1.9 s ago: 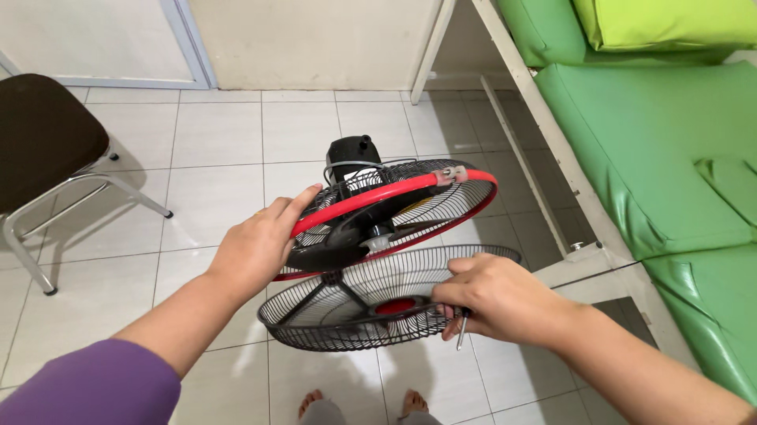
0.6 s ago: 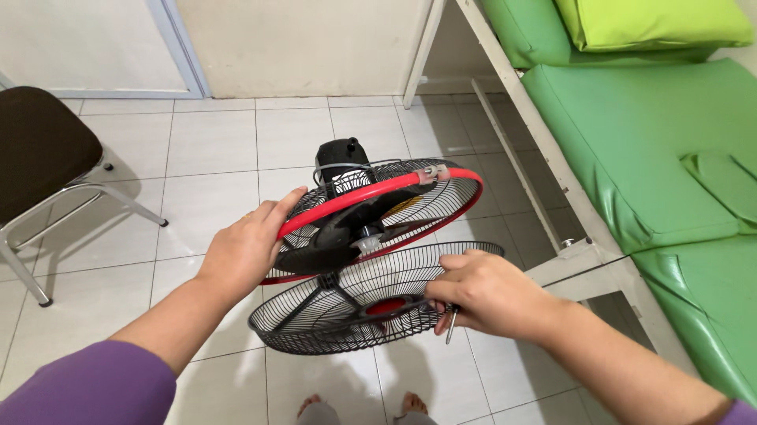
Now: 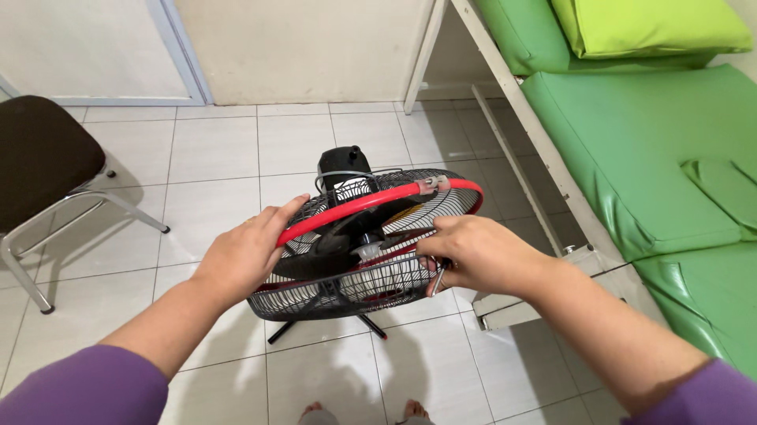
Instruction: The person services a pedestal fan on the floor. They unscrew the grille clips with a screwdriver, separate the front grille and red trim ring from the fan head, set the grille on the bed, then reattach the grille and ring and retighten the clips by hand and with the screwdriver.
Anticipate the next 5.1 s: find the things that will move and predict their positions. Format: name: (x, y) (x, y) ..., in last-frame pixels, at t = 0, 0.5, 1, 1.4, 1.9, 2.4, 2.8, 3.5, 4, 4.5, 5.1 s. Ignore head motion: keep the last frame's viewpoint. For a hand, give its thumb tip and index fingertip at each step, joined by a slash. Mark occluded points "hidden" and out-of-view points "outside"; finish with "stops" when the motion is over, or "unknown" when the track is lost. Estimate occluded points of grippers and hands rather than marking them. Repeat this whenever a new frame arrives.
black wire front fan grille: (361, 286) (363, 293) (363, 296) (364, 298) (362, 298) (357, 283) (356, 273) (357, 275) (358, 274) (371, 269) (353, 271)
small screwdriver: (440, 274) (444, 286) (441, 294) (443, 297) (437, 295) (425, 274) hidden hidden hidden hidden (454, 273)
left hand: (277, 249)/(302, 196) (278, 249)/(302, 197) (277, 250)/(303, 198) (277, 249)/(303, 197) (276, 250)/(302, 197) (274, 249)/(301, 198) (284, 255)/(306, 199) (284, 261)/(284, 218) (306, 260)/(298, 227) (368, 262)/(361, 266) (340, 245)/(328, 264)
right hand: (430, 296)/(435, 260) (433, 308)/(434, 271) (429, 314)/(435, 278) (430, 319)/(436, 282) (427, 317)/(431, 281) (423, 295)/(421, 261) (416, 281)/(413, 244) (415, 279)/(411, 242) (411, 281)/(405, 250) (424, 276)/(423, 227) (430, 264)/(433, 260)

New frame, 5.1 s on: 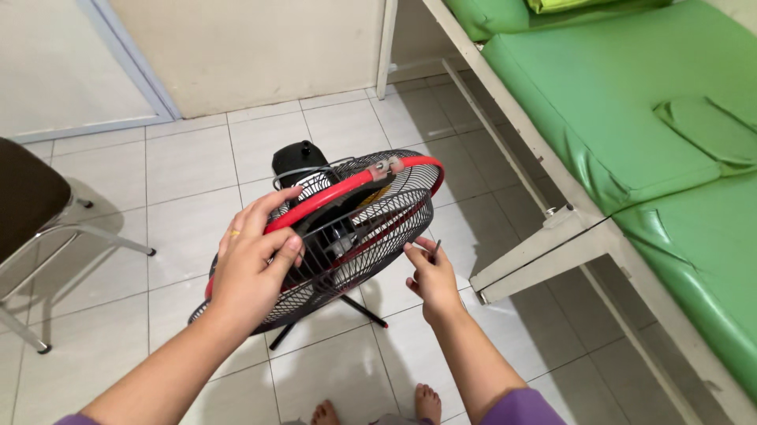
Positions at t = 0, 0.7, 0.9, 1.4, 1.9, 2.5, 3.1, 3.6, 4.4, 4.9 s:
black wire front fan grille: (325, 266) (343, 243) (346, 245) (363, 265) (368, 281) (364, 269) (359, 263) (343, 253) (318, 236) (318, 239)
small screwdriver: (434, 253) (437, 229) (440, 225) (453, 231) (465, 247) (459, 241) (456, 237) (449, 234) (427, 219) (424, 216)
red trim ring: (328, 230) (345, 216) (350, 215) (350, 219) (348, 224) (351, 229) (350, 230) (337, 228) (315, 220) (313, 223)
left hand: (299, 240)/(290, 262) (282, 240)/(284, 266) (290, 244)/(287, 264) (305, 285)/(300, 284) (307, 313)/(297, 312) (302, 296)/(293, 292) (297, 287)/(290, 284) (330, 246)/(316, 202) (371, 167)/(366, 158) (352, 180)/(359, 167)
right hand: (408, 246)/(413, 242) (405, 229)/(423, 216) (422, 212)/(414, 218) (433, 225)/(435, 225) (447, 245)/(444, 242) (443, 232)/(442, 234) (439, 227)/(438, 231) (428, 221)/(426, 226) (397, 199)/(407, 208) (392, 201)/(402, 209)

